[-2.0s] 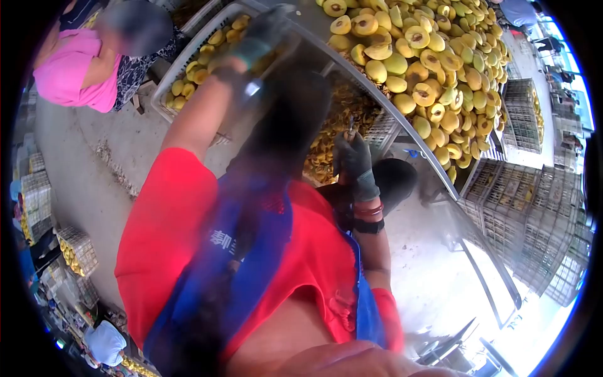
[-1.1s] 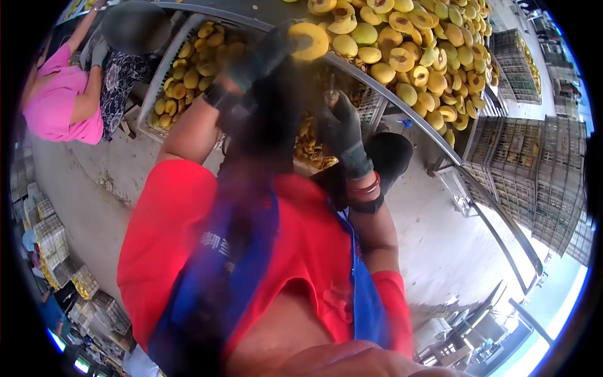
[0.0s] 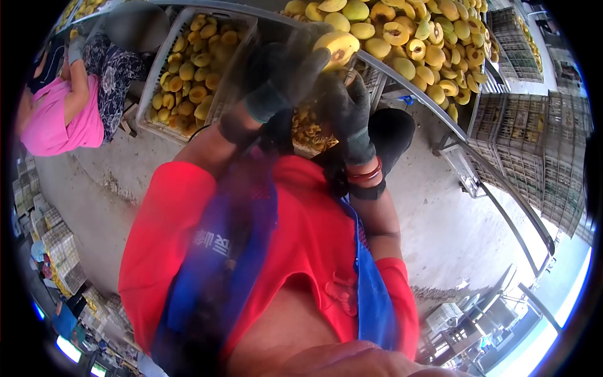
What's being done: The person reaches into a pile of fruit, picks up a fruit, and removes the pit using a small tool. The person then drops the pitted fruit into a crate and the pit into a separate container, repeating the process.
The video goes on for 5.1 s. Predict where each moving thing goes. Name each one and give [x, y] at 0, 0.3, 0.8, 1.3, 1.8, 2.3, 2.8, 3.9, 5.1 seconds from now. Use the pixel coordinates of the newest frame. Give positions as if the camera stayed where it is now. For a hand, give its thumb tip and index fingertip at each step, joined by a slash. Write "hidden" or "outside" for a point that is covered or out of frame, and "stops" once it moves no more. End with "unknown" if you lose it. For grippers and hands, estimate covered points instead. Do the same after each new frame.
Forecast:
small metal pitting tool: [350, 77] [368, 71] [339, 78] [337, 77] [334, 84] [321, 102] [314, 88] [333, 86] [374, 65]
yellow peach half: [336, 50] [334, 49] [336, 54] [335, 55] [335, 62] [335, 83] [235, 34] hidden hidden
yellow peach half: hidden hidden hidden hidden hidden hidden hidden outside [332, 53]
left hand: [333, 65]/[329, 45] [333, 58]/[329, 32] [327, 61]/[332, 45] [332, 67]/[337, 51] [331, 73]/[336, 57] [325, 82]/[334, 69] [230, 45]/[226, 35] outside [324, 55]/[313, 31]
right hand: [331, 78]/[329, 78] [342, 75]/[345, 70] [320, 83]/[322, 81] [320, 81]/[318, 79] [316, 90]/[314, 85] [320, 114]/[320, 115] [303, 100]/[305, 108] [321, 96]/[322, 97] [341, 70]/[353, 67]

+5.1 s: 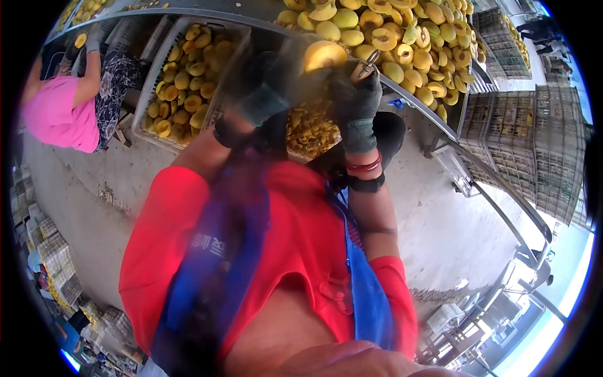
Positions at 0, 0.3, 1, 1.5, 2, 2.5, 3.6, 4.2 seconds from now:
small metal pitting tool: [365, 69] [337, 80] [333, 85] [326, 95] [319, 99] [316, 101] hidden [338, 95]
yellow peach half: [325, 58] [313, 43] [330, 59] [326, 71] [275, 36] hidden hidden hidden
yellow peach half: hidden hidden hidden hidden hidden hidden outside [325, 48]
left hand: [318, 60]/[307, 37] [319, 47]/[315, 30] [332, 68]/[325, 44] [325, 73]/[328, 56] [269, 45]/[265, 33] [157, 92]/[145, 94] outside [317, 60]/[332, 44]
right hand: [333, 75]/[344, 71] [321, 86]/[330, 85] [317, 89]/[315, 89] [315, 105]/[313, 103] [309, 113]/[311, 116] [306, 112]/[306, 115] [316, 106]/[316, 104] [325, 102]/[326, 97]

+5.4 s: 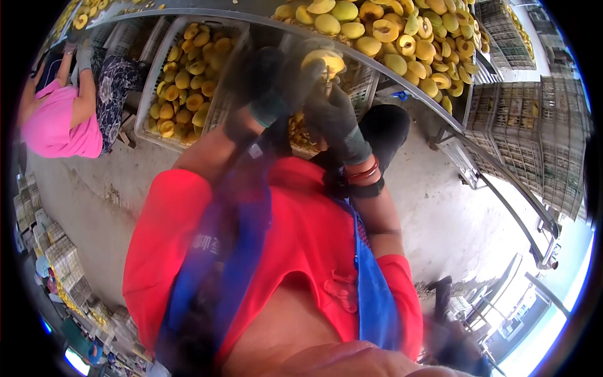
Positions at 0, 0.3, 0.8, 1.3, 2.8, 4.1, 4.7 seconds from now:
small metal pitting tool: [329, 87] [324, 88] [322, 89] [317, 86] [331, 92] [321, 85] [315, 87]
yellow peach half: [323, 64] [320, 65] [326, 68] [198, 41] hidden hidden hidden
yellow peach half: outside outside outside outside outside [323, 62] [209, 46]
left hand: [322, 65]/[327, 49] [319, 63]/[329, 51] [320, 60]/[330, 56] [209, 44]/[197, 37] outside [323, 59]/[327, 49] [218, 43]/[206, 39]
right hand: [311, 95]/[308, 93] [308, 97]/[306, 94] [317, 103]/[313, 105] [307, 98]/[307, 102] [320, 94]/[321, 96] [310, 93]/[308, 94] [305, 99]/[308, 102]

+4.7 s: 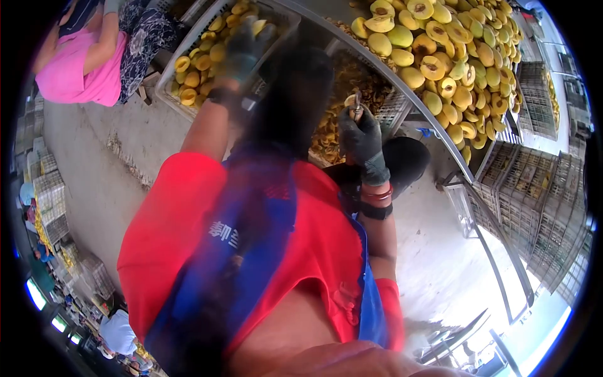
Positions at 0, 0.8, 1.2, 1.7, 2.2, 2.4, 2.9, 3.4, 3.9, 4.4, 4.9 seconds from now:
small metal pitting tool: [356, 107] [360, 108] [364, 103] [377, 95] [389, 109] [391, 111] [388, 108] [378, 110] [364, 116] [348, 114] [353, 110]
yellow peach half: hidden hidden [355, 16] [387, 57] [398, 82] [395, 83] [391, 82] [388, 90] [379, 104] [324, 36] hidden
left hand: [269, 29]/[258, 22] [360, 26]/[349, 14] [359, 20]/[359, 2] [389, 65]/[395, 34] [387, 92]/[403, 63] [386, 93]/[405, 71] [395, 87]/[403, 70] [391, 90]/[398, 78] [386, 86]/[385, 91] [306, 23]/[309, 13] [257, 10]/[252, 7]
right hand: [343, 115]/[344, 119] [347, 112]/[354, 116] [351, 111]/[361, 111] [360, 99]/[366, 99] [371, 105]/[369, 100] [375, 110]/[369, 107] [375, 112]/[369, 115] [363, 109]/[360, 108] [354, 124]/[351, 117] [337, 127]/[337, 130] [341, 119]/[344, 122]

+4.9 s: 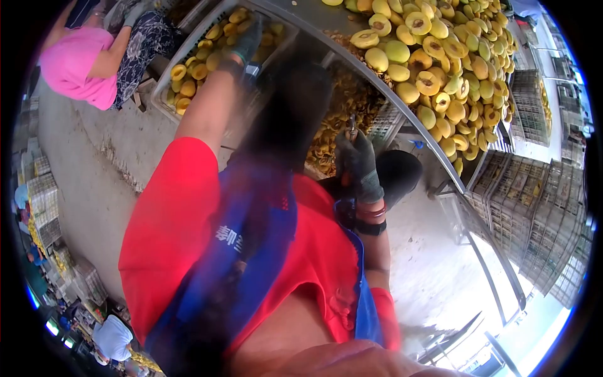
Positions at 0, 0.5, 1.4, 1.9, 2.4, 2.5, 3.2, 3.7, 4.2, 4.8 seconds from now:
small metal pitting tool: [351, 128] [357, 127] [373, 116] [380, 117] [387, 120] [385, 121] [403, 118] [414, 128] [408, 127] [414, 135]
yellow peach half: [365, 39] [365, 39] [375, 57] [389, 104] [393, 103] [392, 104] [393, 102] [399, 103] [392, 108] [393, 108]
left hand: [257, 21]/[251, 17] [362, 33]/[357, 23] [371, 55]/[372, 44] [374, 96]/[389, 86] [381, 96]/[393, 89] [379, 96]/[392, 88] [379, 107]/[388, 86] [386, 98]/[401, 79] [391, 117]/[391, 85] [392, 118]/[390, 86]
right hand: [339, 137]/[342, 140] [344, 133]/[347, 139] [359, 120]/[359, 125] [363, 122]/[363, 121] [367, 122]/[366, 119] [368, 121]/[366, 118] [383, 115]/[379, 111] [392, 115]/[400, 115] [388, 123]/[386, 118] [395, 124]/[413, 124]

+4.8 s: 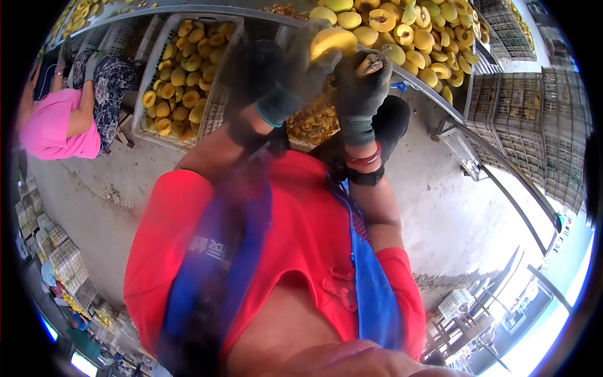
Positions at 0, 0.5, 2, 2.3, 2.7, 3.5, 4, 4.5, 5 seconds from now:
small metal pitting tool: [371, 64] [335, 59] [336, 59] [330, 60] [329, 61] [322, 71] [314, 77] [302, 78] [309, 88]
yellow peach half: [334, 43] [321, 38] [325, 37] [323, 37] [322, 36] [314, 46] [309, 52] [310, 43] hidden
left hand: [338, 54]/[324, 26] [321, 41]/[312, 23] [328, 51]/[321, 23] [330, 49]/[320, 19] [324, 42]/[317, 17] [319, 54]/[310, 29] [316, 59]/[313, 33] [279, 41]/[286, 30] [177, 108]/[172, 111]
right hand: [348, 60]/[365, 54] [315, 72]/[326, 68] [313, 68]/[322, 63] [311, 69]/[319, 62] [309, 66]/[310, 64] [305, 85]/[303, 77] [306, 88]/[305, 88] [297, 95]/[300, 98] [302, 98]/[304, 103]

